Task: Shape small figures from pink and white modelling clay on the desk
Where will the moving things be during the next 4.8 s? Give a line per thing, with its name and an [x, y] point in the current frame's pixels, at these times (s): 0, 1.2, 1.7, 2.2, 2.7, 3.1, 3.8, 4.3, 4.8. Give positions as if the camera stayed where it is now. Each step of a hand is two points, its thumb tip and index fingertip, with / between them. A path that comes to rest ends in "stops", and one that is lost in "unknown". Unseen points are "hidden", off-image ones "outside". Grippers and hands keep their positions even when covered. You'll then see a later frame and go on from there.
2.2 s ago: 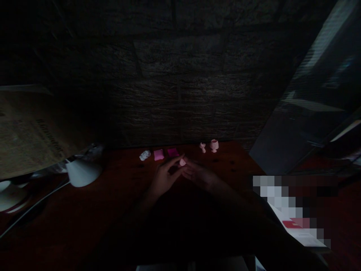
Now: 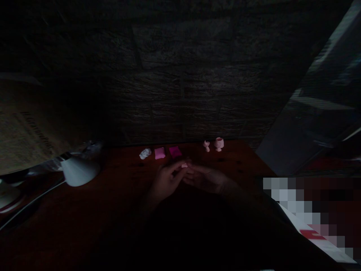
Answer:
light pink clay piece: [184, 165] [186, 166] [183, 173] [185, 172] [184, 166] [181, 164] [182, 164] [184, 163] [186, 171]
left hand: [186, 169]/[191, 161] [188, 169]/[191, 162] [189, 176]/[190, 172] [190, 174]/[193, 166] [189, 172]/[190, 155] [183, 166]/[189, 154] [182, 165]/[187, 157] [184, 164]/[189, 159] [192, 176]/[196, 164]
right hand: [187, 165]/[183, 165] [188, 164]/[185, 163] [185, 173]/[179, 169] [185, 171]/[183, 167] [183, 166]/[183, 163] [183, 162]/[178, 162] [183, 164]/[181, 159] [186, 160]/[183, 160] [185, 170]/[185, 168]

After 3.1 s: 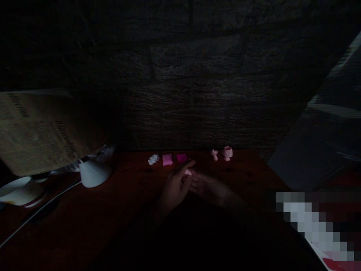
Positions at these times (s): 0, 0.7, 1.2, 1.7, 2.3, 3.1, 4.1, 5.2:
light pink clay piece: [188, 172] [190, 172] [192, 172] [193, 180] [193, 177] [193, 180] [192, 179] [191, 177]
left hand: [190, 175]/[197, 163] [190, 173]/[195, 165] [192, 173]/[197, 167] [199, 185]/[204, 173] [199, 182]/[202, 171] [198, 185]/[201, 176] [199, 182]/[203, 172] [198, 182]/[198, 176]
right hand: [192, 172]/[186, 170] [191, 173]/[189, 167] [194, 169]/[191, 168] [193, 179]/[192, 176] [192, 179]/[190, 175] [191, 179]/[189, 178] [191, 180]/[189, 178] [194, 179]/[190, 175]

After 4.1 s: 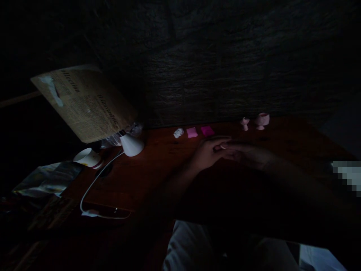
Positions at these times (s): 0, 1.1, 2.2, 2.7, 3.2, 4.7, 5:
left hand: [229, 150]/[235, 140] [228, 150]/[227, 145] [229, 150]/[234, 142] [229, 147]/[236, 134] [230, 151]/[239, 142] [232, 153]/[234, 140] [226, 145]/[232, 137]
right hand: [222, 146]/[219, 146] [225, 146]/[220, 144] [225, 145]/[220, 146] [228, 142]/[225, 140] [227, 150]/[222, 145] [223, 146]/[219, 148] [226, 142]/[220, 144]

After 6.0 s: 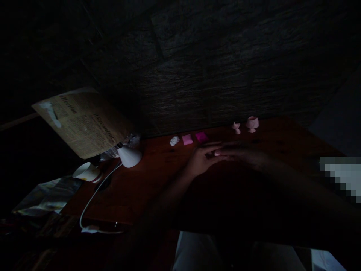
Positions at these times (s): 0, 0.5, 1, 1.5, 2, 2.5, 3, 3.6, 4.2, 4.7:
light pink clay piece: [217, 154] [215, 151] [219, 146] [215, 145] [212, 146] [213, 144] [211, 145] [213, 146] stops
left hand: [225, 159]/[226, 147] [225, 157]/[225, 148] [218, 146]/[218, 143] [215, 143]/[217, 142] [217, 144]/[217, 143] [216, 144]/[216, 146] [214, 141]/[214, 148] [215, 141]/[216, 148] [214, 142]/[214, 142] [217, 144]/[217, 148]
right hand: [216, 153]/[214, 150] [218, 151]/[214, 148] [218, 144]/[216, 144] [217, 145]/[213, 146] [216, 146]/[212, 144] [215, 146]/[210, 142] [213, 149]/[209, 145] [213, 151]/[211, 151] [213, 147]/[213, 152] [217, 143]/[215, 146]

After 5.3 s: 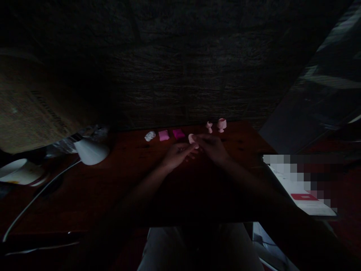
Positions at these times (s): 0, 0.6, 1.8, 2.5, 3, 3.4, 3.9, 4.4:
light pink clay piece: [192, 140] [196, 138] [192, 144] [193, 145] [190, 143] [192, 147] stops
left hand: [197, 143]/[198, 148] [198, 144]/[200, 150] [190, 138]/[190, 146] [194, 141]/[195, 146] [190, 137]/[189, 140] [192, 139]/[191, 144] [194, 141]/[194, 145] [196, 144]/[195, 148]

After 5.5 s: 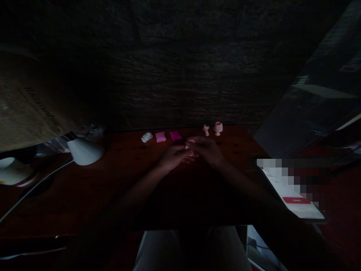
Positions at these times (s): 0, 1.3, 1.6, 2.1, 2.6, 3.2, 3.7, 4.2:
light pink clay piece: [191, 148] [192, 147] [192, 149] [188, 147] [189, 144] [190, 143] stops
left hand: [195, 149]/[195, 151] [194, 144]/[196, 152] [192, 143]/[195, 150] [190, 143]/[192, 149] [193, 145]/[192, 153] [191, 144]/[190, 153] [189, 143]/[189, 151] [187, 142]/[187, 146]

